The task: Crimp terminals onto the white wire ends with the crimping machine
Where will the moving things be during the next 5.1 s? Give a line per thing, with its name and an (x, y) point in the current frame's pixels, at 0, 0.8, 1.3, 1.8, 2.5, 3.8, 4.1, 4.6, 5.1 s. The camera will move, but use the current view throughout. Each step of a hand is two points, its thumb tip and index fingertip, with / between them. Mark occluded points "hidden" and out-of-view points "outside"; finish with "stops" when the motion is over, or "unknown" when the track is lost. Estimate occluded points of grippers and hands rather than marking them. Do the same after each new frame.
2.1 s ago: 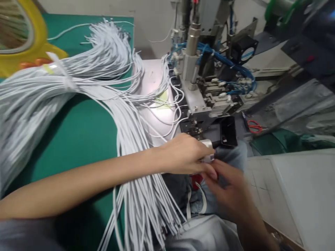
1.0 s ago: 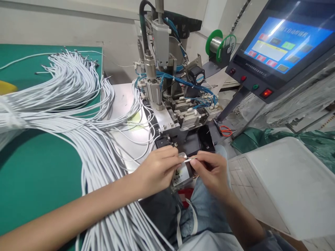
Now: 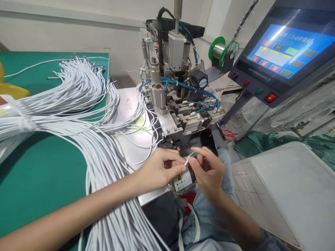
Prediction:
white cable: (186, 161) (185, 159) (186, 159) (176, 149) (176, 149) (170, 151) (171, 150) (164, 151) (162, 146)
left hand: (188, 165)/(186, 174) (186, 163)/(186, 170) (186, 164)/(188, 171) (168, 154)/(170, 158) (167, 157)/(175, 153) (157, 161)/(160, 165) (157, 160)/(160, 165) (156, 157)/(159, 161) (157, 150)/(159, 155)
right hand: (192, 158)/(189, 154) (193, 155)/(191, 156) (194, 152)/(192, 157) (181, 147)/(181, 151) (180, 148)/(181, 151) (185, 146)/(175, 146) (183, 146)/(177, 148) (192, 149)/(193, 157) (153, 226)/(152, 233)

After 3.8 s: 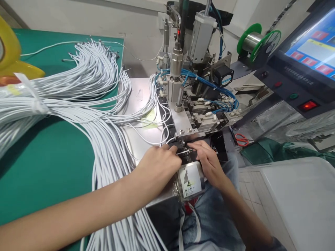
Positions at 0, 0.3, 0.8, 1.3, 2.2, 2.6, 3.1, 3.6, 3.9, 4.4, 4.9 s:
white cable: (182, 153) (183, 152) (178, 151) (177, 143) (164, 132) stops
white cable: hidden hidden hidden hidden (207, 183) (203, 182) (199, 180) (199, 180) (183, 147) (186, 149) (187, 150)
left hand: (166, 161)/(169, 166) (166, 161)/(169, 166) (166, 157)/(168, 162) (167, 150)/(169, 155) (214, 191)/(215, 198) (209, 190)/(210, 198) (204, 188)/(208, 190) (203, 189)/(205, 190) (185, 155)/(183, 159) (178, 155)/(184, 152) (174, 157)/(183, 152)
right hand: (198, 149)/(186, 147) (195, 149)/(188, 150) (206, 153)/(205, 162) (157, 230)/(156, 237) (225, 188)/(215, 186) (215, 186)/(211, 186) (211, 183)/(206, 186) (210, 182)/(206, 191) (203, 159)/(197, 157) (192, 148)/(190, 152) (191, 148)/(191, 152)

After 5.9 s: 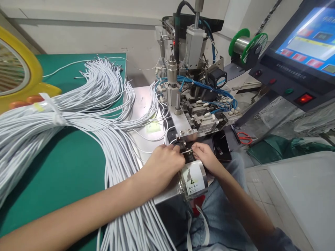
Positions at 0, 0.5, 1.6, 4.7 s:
white cable: (186, 151) (177, 142) (168, 148) (168, 148)
small bunch of white cables: (154, 107) (154, 107) (146, 99) (123, 94)
left hand: (172, 160)/(174, 161) (167, 150)/(170, 151) (150, 88)/(147, 87) (146, 110)/(140, 107)
right hand: (190, 147)/(194, 153) (199, 163)/(197, 171) (222, 147)/(219, 145) (170, 236)/(170, 222)

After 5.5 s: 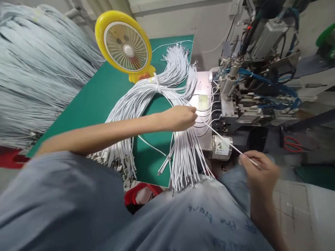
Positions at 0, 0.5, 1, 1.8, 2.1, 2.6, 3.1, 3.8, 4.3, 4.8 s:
white cable: (238, 151) (241, 154) (269, 143) (246, 132) (244, 130) (240, 129) (239, 127) (239, 128) (228, 124) (227, 124)
left hand: (193, 121)/(189, 124) (135, 174)/(129, 176) (252, 145)/(257, 145) (237, 134)/(242, 139) (237, 134)/(241, 138) (231, 131)/(233, 134) (235, 133)/(234, 138) (233, 132)/(233, 136) (221, 126)/(219, 130) (218, 126)/(224, 128)
right hand: (240, 154)/(243, 155) (239, 156)/(242, 156) (255, 145)/(251, 143) (243, 134)/(237, 138) (244, 131)/(235, 132) (240, 131)/(240, 142) (240, 128)/(240, 123) (241, 128)/(238, 131) (230, 127)/(227, 129) (228, 126)/(227, 128)

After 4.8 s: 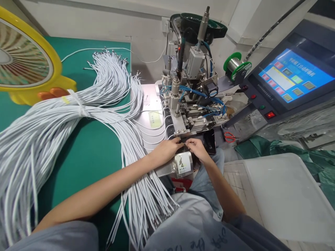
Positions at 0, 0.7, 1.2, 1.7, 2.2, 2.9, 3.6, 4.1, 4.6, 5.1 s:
white cable: (184, 144) (183, 144) (173, 141) (171, 138) stops
white cable: hidden hidden hidden (172, 187) (206, 177) (205, 169) (203, 166) (204, 167) (200, 166) (199, 162)
left hand: (177, 146)/(183, 145) (175, 147)/(181, 146) (167, 145)/(169, 147) (184, 153)/(183, 152) (203, 176)/(201, 169) (197, 166)/(201, 168) (195, 165)/(198, 164) (196, 167)/(199, 167) (189, 160)/(193, 161) (194, 161)/(194, 164)
right hand: (185, 143)/(185, 145) (184, 142)/(186, 147) (194, 153)/(192, 159) (173, 183)/(169, 186) (199, 173)/(200, 172) (202, 162)/(197, 163) (201, 160)/(194, 162) (200, 162)/(192, 164) (199, 160)/(204, 173) (200, 157)/(197, 151)

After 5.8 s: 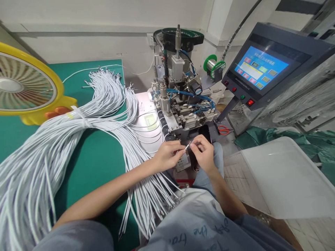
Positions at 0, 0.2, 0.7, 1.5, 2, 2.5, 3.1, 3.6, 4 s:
white cable: (187, 147) (186, 147) (178, 140) (178, 139) (177, 140) (168, 138) stops
white cable: hidden hidden hidden hidden hidden hidden (196, 162) (192, 155) (189, 154)
left hand: (185, 150)/(187, 152) (185, 151)/(187, 153) (174, 143)/(176, 145) (171, 145)/(177, 141) (170, 145)/(175, 144) (163, 142)/(166, 143) (194, 166)/(196, 155) (191, 157)/(194, 159) (186, 155)/(191, 159)
right hand: (192, 144)/(191, 146) (190, 143)/(190, 147) (182, 139)/(181, 141) (180, 139)/(181, 142) (179, 138)/(182, 142) (187, 148)/(185, 151) (191, 164)/(191, 164) (195, 154)/(189, 157) (192, 154)/(192, 160)

